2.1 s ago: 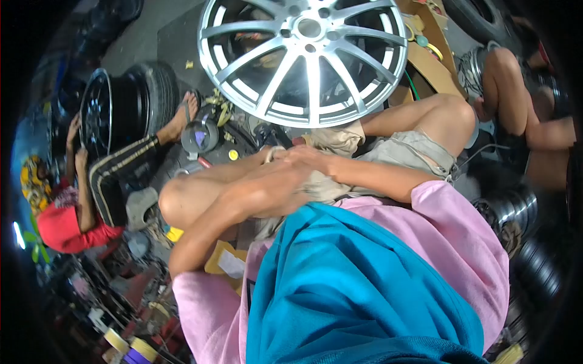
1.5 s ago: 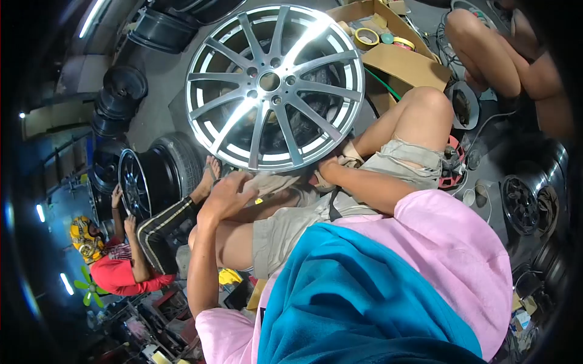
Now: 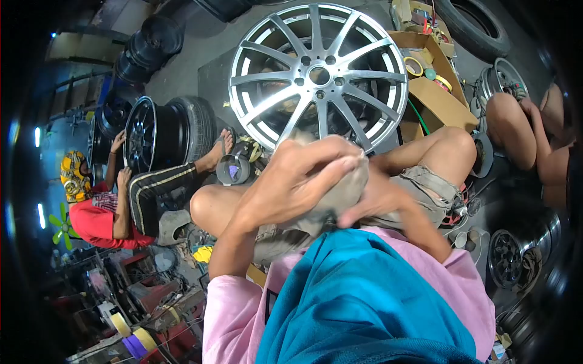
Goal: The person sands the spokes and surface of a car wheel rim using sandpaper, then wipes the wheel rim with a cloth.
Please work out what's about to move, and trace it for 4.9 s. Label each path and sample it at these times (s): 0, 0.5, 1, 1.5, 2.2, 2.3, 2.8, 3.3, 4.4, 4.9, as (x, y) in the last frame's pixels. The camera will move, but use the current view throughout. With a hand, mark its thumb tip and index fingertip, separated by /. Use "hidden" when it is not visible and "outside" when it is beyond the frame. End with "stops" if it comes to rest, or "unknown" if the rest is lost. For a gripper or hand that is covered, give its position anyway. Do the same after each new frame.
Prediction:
beige cloth: (337, 188) (515, 29) (341, 159) (445, 7) (343, 133) (346, 133) (306, 139) (312, 144) hidden (318, 167)
left hand: (340, 163)/(343, 159) (267, 116)/(261, 105) (272, 112)/(267, 101) (266, 111)/(267, 109) (246, 108)/(244, 119) (248, 105)/(249, 116) (235, 62)/(229, 69) (227, 68)/(229, 79) (273, 221)/(274, 223) (279, 216)/(276, 220)
right hand: (338, 213)/(326, 159) (499, 76)/(501, 72) (374, 165)/(367, 156) (344, 106)/(348, 88) (338, 118)/(349, 108) (339, 120)/(349, 114) (306, 122)/(312, 122) (310, 127)/(317, 123) (343, 184)/(347, 172) (320, 192)/(317, 187)

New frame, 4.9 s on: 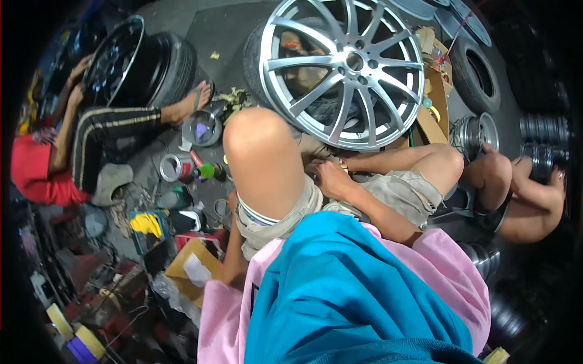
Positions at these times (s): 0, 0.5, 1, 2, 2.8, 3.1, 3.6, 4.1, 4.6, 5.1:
beige cloth: (314, 151) (329, 154) (345, 157) stops
small blade with yellow taped grip: hidden (237, 119) (403, 53) outside outside outside (337, 1) (341, 7) (340, 3) (342, 9)
left hand: (242, 193)/(237, 196) (266, 117)/(248, 134) (390, 99)/(390, 82) (348, 121)/(341, 110) (356, 122)/(350, 109) (355, 121)/(350, 108) (354, 121)/(351, 108) (356, 121)/(352, 107) (355, 120)/(352, 108) (358, 118)/(358, 105)
right hand: (315, 177)/(311, 171) (352, 155)/(344, 142) (409, 44)/(395, 40) outside outside outside outside/(330, 0) (337, 8)/(338, 7) (335, 5)/(338, 4) (338, 8)/(341, 8)

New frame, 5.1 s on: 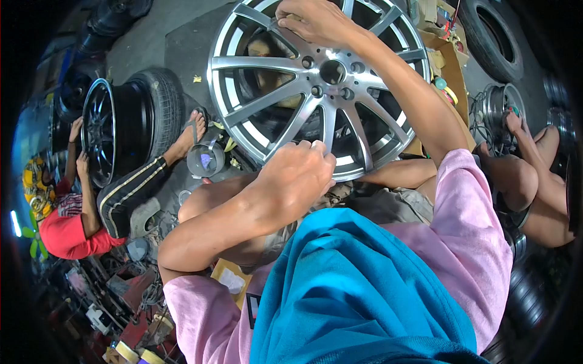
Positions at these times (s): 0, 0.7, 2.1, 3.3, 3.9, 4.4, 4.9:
small blade with yellow taped grip: (288, 18) (297, 32) (301, 40) (307, 64) (305, 74) (316, 70) (293, 78)
right hand: (281, 20)/(286, 16) (297, 35)/(299, 30) (303, 41)/(304, 34) (307, 63)/(315, 65) (300, 67)/(301, 73) (307, 59)/(308, 63) (287, 65)/(281, 70)

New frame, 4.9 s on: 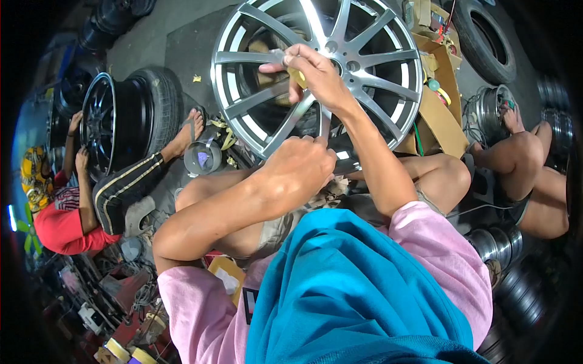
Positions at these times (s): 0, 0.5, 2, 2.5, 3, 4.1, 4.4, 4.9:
silver multi-spoke wheel rim: (330, 67) (328, 67) (318, 70) (313, 72) (305, 75) stops
small blade with yellow taped grip: (292, 71) (303, 62) (284, 66) (253, 61) (240, 58) (255, 39) (220, 51) (214, 58)
left hand: (325, 176)/(319, 161) (321, 178)/(314, 163) (315, 179)/(308, 165) (314, 180)/(308, 168) (302, 179)/(301, 169) (304, 181)/(301, 173) (306, 176)/(302, 170) (300, 179)/(301, 170)
right hand: (288, 59)/(282, 63) (303, 62)/(306, 58) (280, 61)/(282, 55) (247, 56)/(252, 51) (232, 59)/(239, 52) (249, 40)/(248, 35) (223, 50)/(219, 44) (215, 54)/(213, 50)

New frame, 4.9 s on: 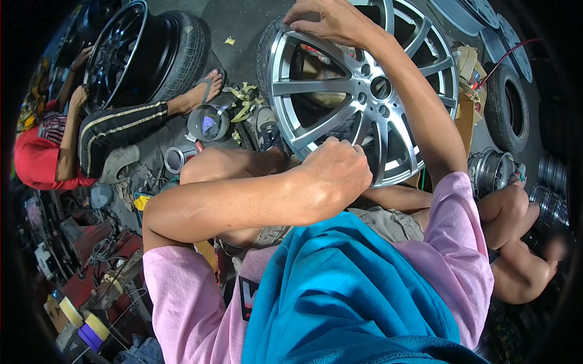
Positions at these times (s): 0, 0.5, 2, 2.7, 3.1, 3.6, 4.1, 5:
small blade with yellow taped grip: (291, 26) (292, 26) (312, 35) (333, 47) (332, 44) (337, 47) (362, 64) (400, 91)
left hand: (338, 184)/(342, 175) (338, 183)/(341, 174) (345, 183)/(341, 174) (347, 186)/(345, 172) (350, 186)/(348, 173) (350, 187)/(349, 174) (350, 187)/(347, 174) (348, 141)/(343, 121)
right hand: (297, 23)/(293, 18) (298, 24)/(294, 19) (316, 34)/(312, 28) (335, 48)/(332, 40) (335, 45)/(333, 39) (339, 49)/(338, 42) (360, 65)/(359, 58) (385, 84)/(385, 78)

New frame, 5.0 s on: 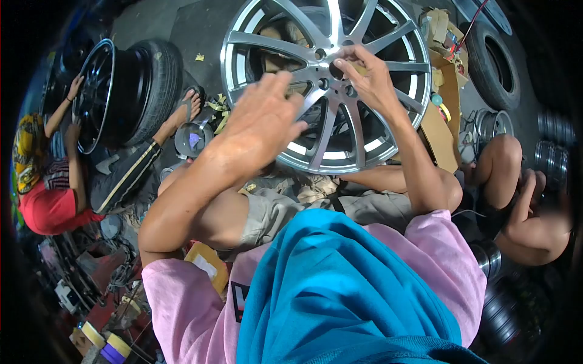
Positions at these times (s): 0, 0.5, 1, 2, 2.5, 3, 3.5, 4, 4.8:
silver multi-spoke wheel rim: (338, 68) (343, 68) (342, 68) (338, 69) (337, 70) (335, 72) (330, 73) (320, 76) (312, 80)
small blade with yellow taped grip: (354, 66) (332, 76) (326, 81) (312, 81) (307, 82) (301, 82) (298, 85) (272, 90) (248, 99)
left hand: (302, 129)/(293, 111) (304, 115)/(290, 99) (312, 126)/(306, 110) (308, 156)/(299, 145) (307, 157)/(298, 148) (309, 164)/(295, 159) (301, 184)/(295, 183) (292, 191)/(293, 189) (278, 187)/(279, 186)
right hand: (336, 63)/(337, 57) (321, 72)/(323, 65) (314, 78)/(316, 69) (302, 81)/(304, 71) (301, 81)/(304, 71) (292, 82)/(294, 72) (288, 84)/(291, 72) (267, 90)/(269, 78) (242, 97)/(242, 87)

